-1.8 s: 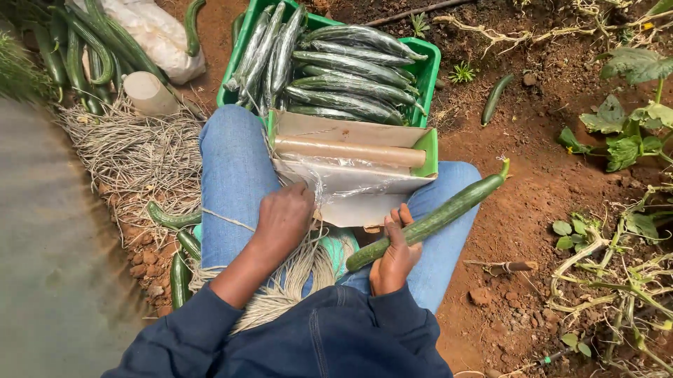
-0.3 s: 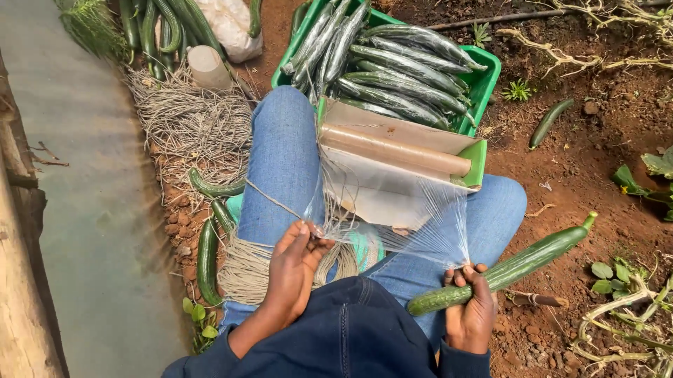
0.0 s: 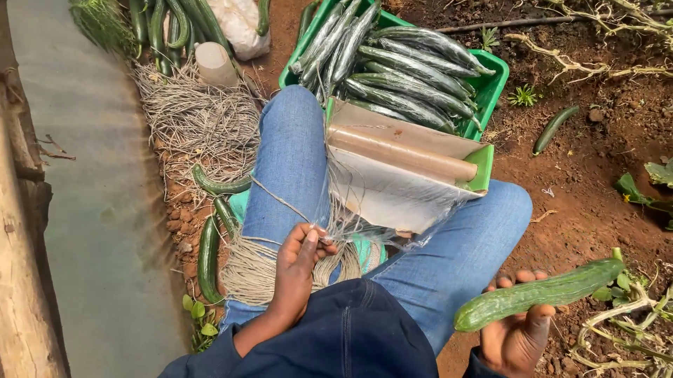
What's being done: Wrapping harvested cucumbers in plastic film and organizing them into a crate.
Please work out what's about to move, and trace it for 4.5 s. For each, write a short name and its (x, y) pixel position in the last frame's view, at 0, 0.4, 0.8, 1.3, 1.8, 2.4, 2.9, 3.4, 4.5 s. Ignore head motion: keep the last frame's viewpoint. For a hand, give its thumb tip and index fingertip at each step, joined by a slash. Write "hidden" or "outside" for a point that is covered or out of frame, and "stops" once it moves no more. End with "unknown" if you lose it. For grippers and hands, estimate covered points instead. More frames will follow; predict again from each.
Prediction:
long green cucumber: (542, 293) (464, 169) (423, 179) (426, 177) (425, 163) (372, 224) (362, 224) (348, 221) (342, 210)
clear plastic film sheet: (379, 220) (352, 223) (374, 208) (384, 204) (392, 209) (362, 210) (356, 213) (356, 203) (358, 205)
left hand: (314, 234)/(326, 238) (314, 238)/(327, 239) (369, 196)/(350, 187) (351, 192)/(354, 178) (344, 186)/(351, 172) (313, 215)/(325, 205) (303, 208)/(319, 206) (294, 211)/(292, 217) (354, 204)/(360, 201)
right hand: (542, 304)/(537, 275) (429, 174)/(434, 167) (399, 178)/(400, 180) (413, 194)/(432, 184) (397, 225)/(386, 224) (372, 235)/(378, 206) (372, 225)/(366, 225) (357, 240)/(360, 206) (422, 208)/(422, 202)

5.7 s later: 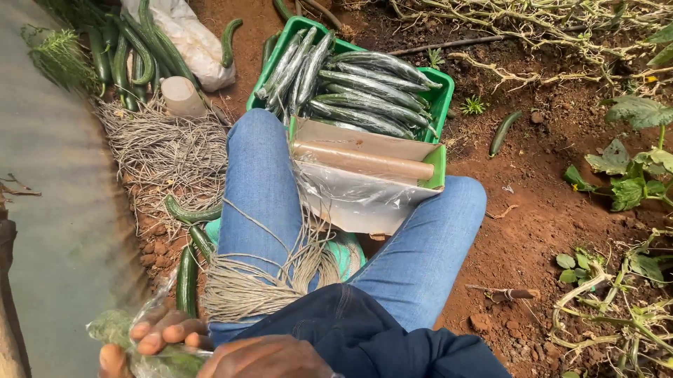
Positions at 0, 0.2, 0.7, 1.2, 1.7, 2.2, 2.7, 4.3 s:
long green cucumber: (158, 352) (126, 317) (228, 244) (347, 127) (374, 54) (385, 58) stops
long green cucumber with pale stem: (269, 49) (269, 49) (269, 49) (269, 49) (269, 49) (269, 49) (269, 49) (195, 4)
clear plastic film sheet: (153, 341) (126, 317) (228, 244) (347, 127) (374, 54) (385, 58) stops
left hand: (108, 343)/(140, 335) (46, 352)/(89, 336) (70, 206)/(142, 225) outside/(26, 138) (127, 125)/(162, 122) (168, 132)/(197, 131) (157, 175)/(185, 170) (159, 89)/(167, 82)

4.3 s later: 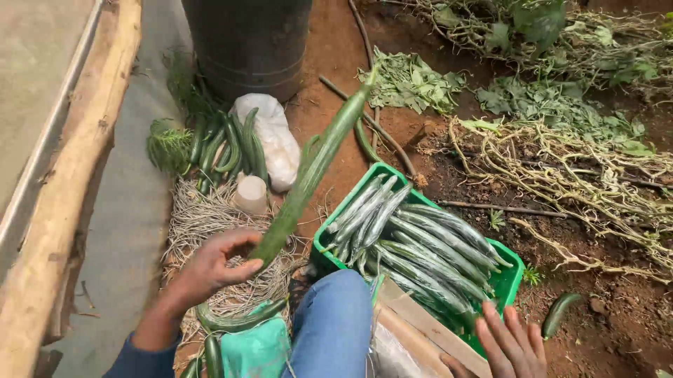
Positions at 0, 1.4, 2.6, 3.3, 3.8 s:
long green cucumber with pale stem: (313, 173) outside outside outside outside
clear plastic film sheet: (394, 357) (394, 357) (390, 369) outside outside
left hand: (261, 265)/(269, 254) outside (365, 356)/(360, 358) outside outside
right hand: (442, 355)/(479, 316) outside outside outside outside

